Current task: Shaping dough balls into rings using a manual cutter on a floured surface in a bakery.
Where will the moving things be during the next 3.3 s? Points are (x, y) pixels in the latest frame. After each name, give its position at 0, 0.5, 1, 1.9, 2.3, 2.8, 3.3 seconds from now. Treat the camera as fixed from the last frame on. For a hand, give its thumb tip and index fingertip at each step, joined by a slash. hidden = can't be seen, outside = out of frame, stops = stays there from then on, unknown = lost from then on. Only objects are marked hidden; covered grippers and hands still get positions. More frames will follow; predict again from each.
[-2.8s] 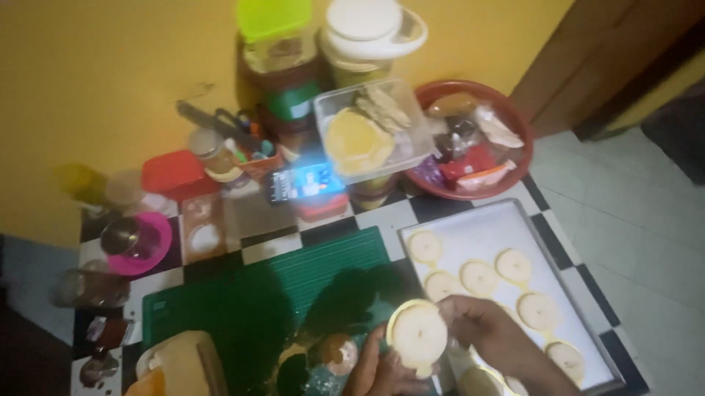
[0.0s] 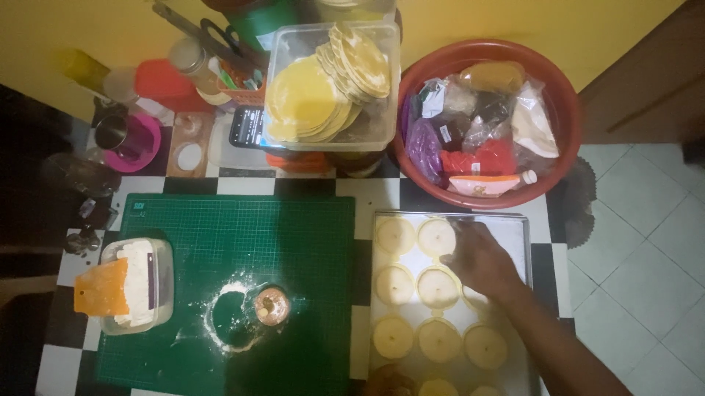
plastic flour tub with orange scraper: (137, 285) (137, 285) (137, 285) (117, 291) (100, 296) stops
right hand: (439, 256)/(448, 222) (447, 261)/(454, 226) (308, 342)/(308, 332) (153, 292)/(171, 276) (104, 299)/(133, 288) (150, 308)/(161, 283) (34, 294)/(49, 283)

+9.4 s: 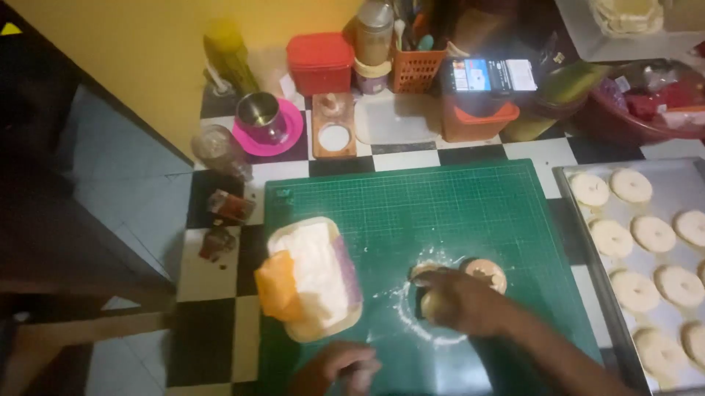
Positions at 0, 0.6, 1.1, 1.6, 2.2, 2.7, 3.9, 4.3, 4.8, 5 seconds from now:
round wooden dough press with handle: (484, 277) (484, 277) (475, 280) (468, 282) (449, 305) (445, 310) (444, 316) (451, 313) (450, 315) (451, 321)
piece of pale dough: (428, 288) (460, 344) (450, 370) stops
left hand: (357, 366)/(368, 346) (433, 296)/(437, 274) (443, 302)/(446, 289) (436, 298)/(442, 279) (435, 302)/(441, 286) (438, 304)/(441, 285) (441, 306)/(444, 292) stops
right hand: (434, 321)/(416, 283) (448, 302)/(439, 291) (472, 296)/(465, 287) (473, 285)/(463, 267) (444, 307)/(439, 293) (442, 310)/(433, 291) (435, 313)/(434, 302) (444, 309)/(443, 309) (446, 310)/(445, 311) (444, 315)/(442, 314)

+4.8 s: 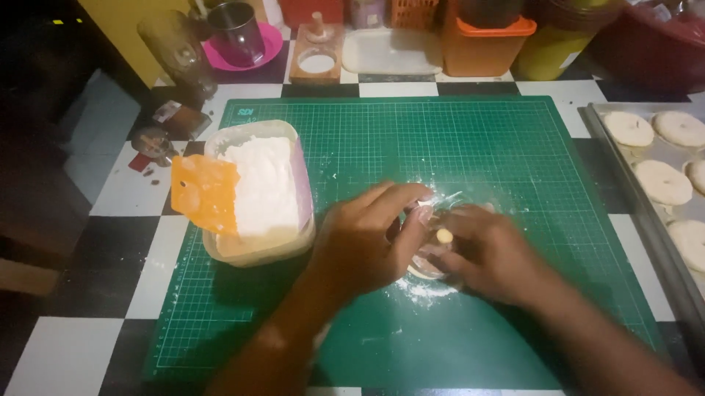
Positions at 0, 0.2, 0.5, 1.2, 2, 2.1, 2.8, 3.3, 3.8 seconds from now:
round wooden dough press with handle: (437, 250) (437, 253) (440, 247) (433, 235) (432, 255) (431, 251) (440, 244) (430, 249) (461, 218)
right hand: (433, 248)/(431, 252) (429, 250)/(427, 253) (434, 250)/(430, 249) (428, 233)/(431, 239) (429, 247)/(426, 255) (419, 257)/(430, 256) (434, 245)/(430, 232) (423, 249)/(420, 239) (441, 218)/(439, 221)

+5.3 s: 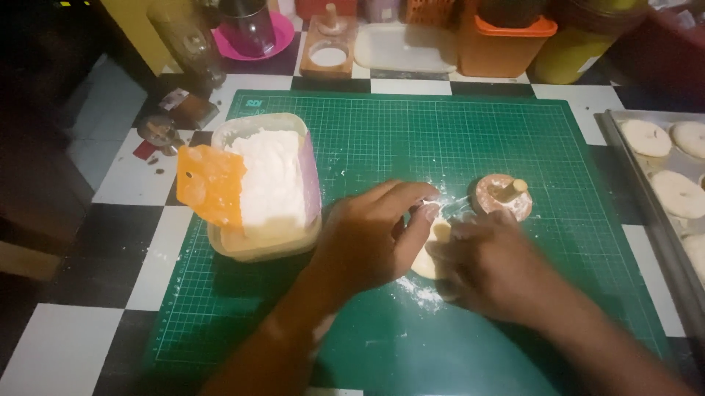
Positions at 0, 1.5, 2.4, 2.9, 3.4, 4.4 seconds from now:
piece of pale dough: (432, 251) (433, 258) (430, 248) (424, 264) (433, 251) (434, 253)
right hand: (445, 276)/(451, 278) (445, 267)/(448, 275) (437, 279)/(438, 252) (437, 273)/(432, 261) (440, 281)/(447, 264) (447, 241)/(439, 229)

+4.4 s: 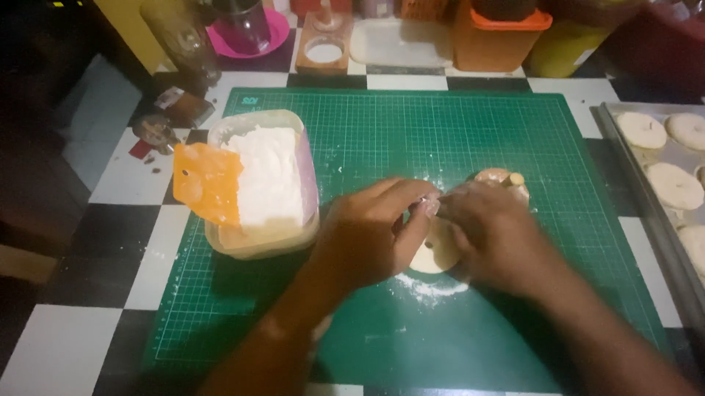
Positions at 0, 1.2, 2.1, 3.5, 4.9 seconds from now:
round wooden dough press with handle: (501, 186) (501, 186) (501, 186) (501, 186) (431, 244)
piece of pale dough: (433, 246) (434, 244) (431, 236) (429, 247) (422, 263)
right hand: (446, 235)/(437, 224) (444, 265)/(448, 260) (446, 289)/(449, 280) (445, 280)/(439, 272) (431, 247)/(439, 251)

